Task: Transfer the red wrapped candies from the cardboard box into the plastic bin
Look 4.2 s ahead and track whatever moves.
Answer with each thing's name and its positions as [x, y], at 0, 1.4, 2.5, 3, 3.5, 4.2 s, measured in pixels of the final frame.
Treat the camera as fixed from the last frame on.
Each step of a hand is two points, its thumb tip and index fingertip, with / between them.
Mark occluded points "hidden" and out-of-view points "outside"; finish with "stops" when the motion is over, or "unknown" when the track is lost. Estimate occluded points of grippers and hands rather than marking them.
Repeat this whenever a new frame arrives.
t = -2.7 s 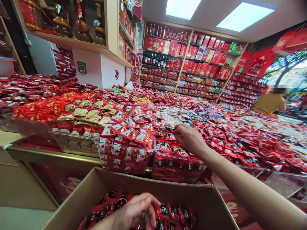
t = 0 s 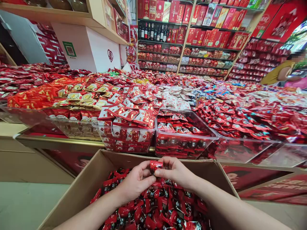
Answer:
red wrapped candy: [156, 166] [168, 119] hidden hidden hidden hidden
left hand: [158, 179]/[159, 164] [148, 172]/[154, 172] unknown
right hand: [157, 172]/[159, 169] [173, 117]/[173, 119] [161, 117]/[166, 122] [164, 203]/[163, 201] [168, 202]/[166, 202] [163, 179]/[160, 178]

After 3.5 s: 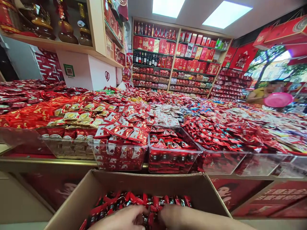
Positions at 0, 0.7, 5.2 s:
left hand: outside/[150, 215] [147, 187]/[151, 183] [148, 218]/[152, 197]
right hand: [164, 228]/[163, 228] [158, 197]/[155, 197] unknown

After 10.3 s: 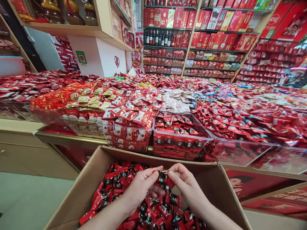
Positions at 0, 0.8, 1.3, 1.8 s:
red wrapped candy: [164, 177] [153, 176] [152, 172] [185, 122]
left hand: [158, 171]/[163, 168] [155, 173]/[154, 162] [149, 163]/[153, 164] [148, 164]/[154, 169]
right hand: [170, 174]/[170, 178] [164, 180]/[164, 181] unknown

